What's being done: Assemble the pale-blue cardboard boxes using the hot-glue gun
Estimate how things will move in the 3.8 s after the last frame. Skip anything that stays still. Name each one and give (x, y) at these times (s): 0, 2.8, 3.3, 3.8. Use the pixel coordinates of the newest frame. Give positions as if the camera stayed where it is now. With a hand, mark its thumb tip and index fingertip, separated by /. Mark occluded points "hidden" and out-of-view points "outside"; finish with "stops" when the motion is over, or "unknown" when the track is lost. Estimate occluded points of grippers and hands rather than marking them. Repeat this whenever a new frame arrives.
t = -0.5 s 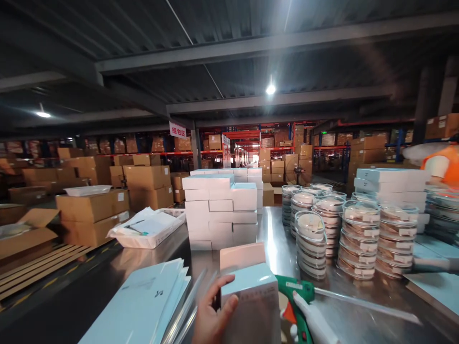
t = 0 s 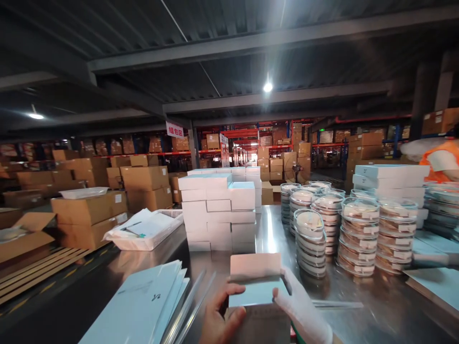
green hot-glue gun: (296, 330) hidden hidden (296, 285)
pale-blue cardboard box: (256, 306) (237, 307) (249, 313) (250, 312)
left hand: (242, 307)/(241, 291) (218, 305)/(216, 293) (242, 311)/(235, 295) (242, 311)/(236, 294)

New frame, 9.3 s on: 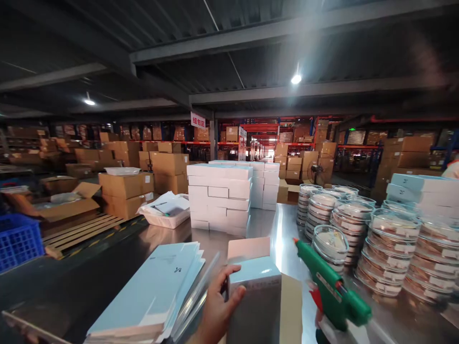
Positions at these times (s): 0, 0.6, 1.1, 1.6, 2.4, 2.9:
green hot-glue gun: (330, 287) (315, 301) (302, 313) stops
pale-blue cardboard box: (254, 296) (263, 295) (263, 295) (271, 307) (252, 267) (251, 275)
left hand: (242, 285)/(238, 270) (258, 296)/(251, 277) (247, 283)/(246, 270) (249, 303)/(246, 282) (234, 275)/(228, 242) (229, 284)/(213, 262)

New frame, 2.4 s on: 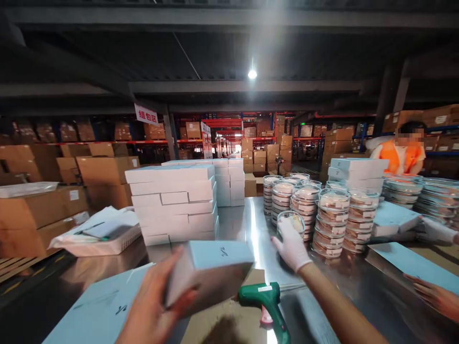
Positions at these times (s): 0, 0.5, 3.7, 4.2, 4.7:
pale-blue cardboard box: (212, 273) (217, 278) (233, 316) (221, 322) (221, 326)
left hand: (190, 289)/(181, 254) (189, 298)/(171, 278) (224, 330)/(220, 306) (205, 324)/(203, 304) (205, 328)/(207, 309)
right hand: (272, 242)/(274, 229) (291, 223)/(292, 224) unknown

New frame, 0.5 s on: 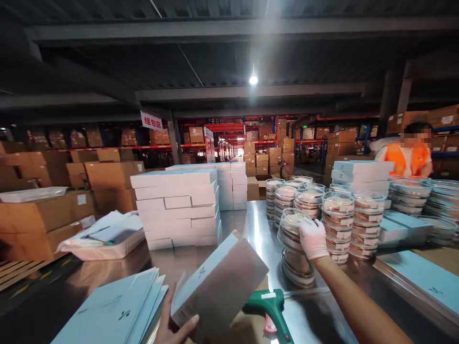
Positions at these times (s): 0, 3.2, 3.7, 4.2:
pale-blue cardboard box: (219, 285) (235, 324) (223, 331) (223, 335)
left hand: (191, 305)/(173, 284) (226, 340)/(222, 314) (206, 332)/(205, 312) (207, 337)/(209, 317)

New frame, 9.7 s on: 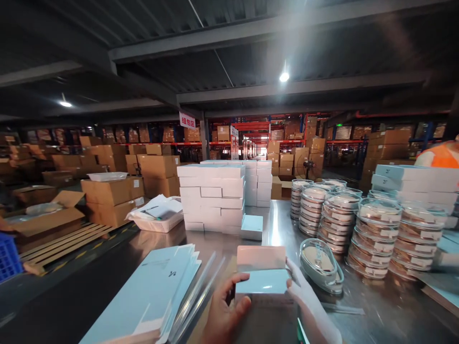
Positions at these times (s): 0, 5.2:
pale-blue cardboard box: (263, 298) (261, 307)
left hand: (246, 294)/(246, 278) (244, 306)/(245, 290)
right hand: (285, 273)/(277, 256) (272, 281)/(270, 268)

